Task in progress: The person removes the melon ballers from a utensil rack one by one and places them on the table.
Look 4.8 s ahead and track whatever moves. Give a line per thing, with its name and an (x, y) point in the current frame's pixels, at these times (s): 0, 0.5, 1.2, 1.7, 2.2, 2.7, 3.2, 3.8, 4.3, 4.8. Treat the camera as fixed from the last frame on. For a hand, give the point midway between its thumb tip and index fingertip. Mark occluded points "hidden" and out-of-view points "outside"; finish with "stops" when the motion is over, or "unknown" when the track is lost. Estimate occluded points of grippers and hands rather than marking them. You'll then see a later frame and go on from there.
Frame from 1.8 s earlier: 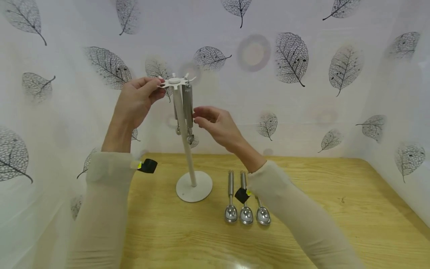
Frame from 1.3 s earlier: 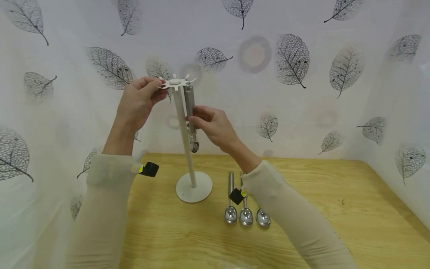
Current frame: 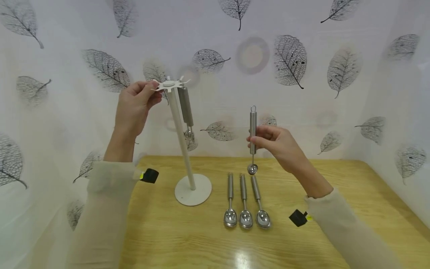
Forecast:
small steel melon baller with round scoop: (253, 142) (273, 159) (280, 185) (280, 197) (278, 198) (277, 201) (276, 204) (275, 205) (273, 204) (274, 215)
right hand: (249, 137) (269, 153) (277, 179) (278, 191) (275, 191) (275, 193) (272, 195) (271, 196) (272, 192) (271, 175)

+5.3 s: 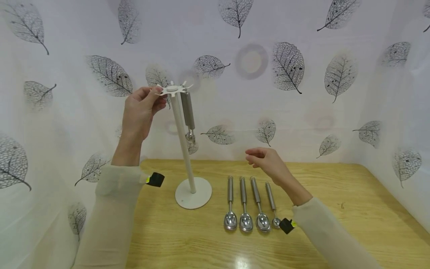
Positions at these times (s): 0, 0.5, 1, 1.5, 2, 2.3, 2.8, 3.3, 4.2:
small steel melon baller with oval scoop: (191, 120) (191, 120) (191, 120) (191, 120) (188, 120) (195, 121) (214, 112) (241, 122) (294, 173)
right hand: (246, 155) (222, 133) (204, 122) (194, 115) (187, 117) (191, 117) (211, 111) (237, 122) (292, 169)

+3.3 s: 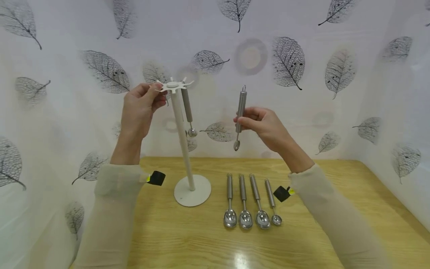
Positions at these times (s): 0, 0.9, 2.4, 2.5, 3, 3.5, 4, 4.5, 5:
small steel melon baller with oval scoop: (241, 119) (294, 170) (285, 201) (285, 201) (285, 203) (287, 206) (290, 210) stops
right hand: (237, 119) (292, 166) (282, 195) (281, 196) (279, 198) (280, 197) (284, 191) (277, 177) (253, 166)

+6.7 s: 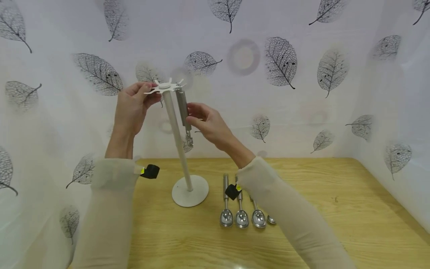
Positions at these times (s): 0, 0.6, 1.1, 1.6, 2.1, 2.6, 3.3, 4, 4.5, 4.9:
small steel melon baller with round scoop: (184, 117) (183, 120) (194, 119) (216, 127) (250, 148) (275, 164) (294, 176) (293, 194) (290, 197) (288, 198)
right hand: (185, 113) (180, 115) (190, 116) (215, 125) (250, 148) (275, 162) (296, 174) (293, 190) (290, 193) (289, 195)

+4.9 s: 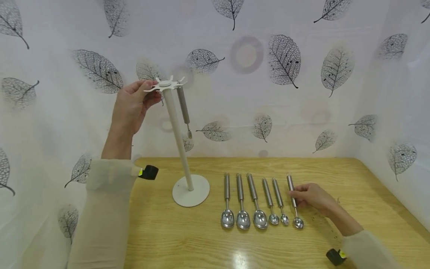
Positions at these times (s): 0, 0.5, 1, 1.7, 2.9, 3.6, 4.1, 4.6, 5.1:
small steel melon baller with oval scoop: (185, 113) (185, 113) (185, 113) (185, 113) (185, 113) (185, 113) (186, 116) (206, 109) (238, 125)
right hand: (291, 196) (289, 197) (287, 198) (285, 179) (216, 126) (190, 111) (182, 110) (203, 105) (235, 123)

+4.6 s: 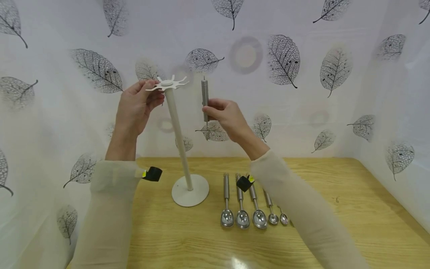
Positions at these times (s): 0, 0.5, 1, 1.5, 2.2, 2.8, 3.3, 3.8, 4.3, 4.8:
small steel melon baller with oval scoop: (206, 109) (238, 125) (265, 142) (286, 157) (311, 180) (307, 193) (302, 199) (301, 201) stops
right hand: (203, 105) (234, 123) (263, 141) (283, 156) (308, 177) (305, 189) (299, 194) (297, 198) stops

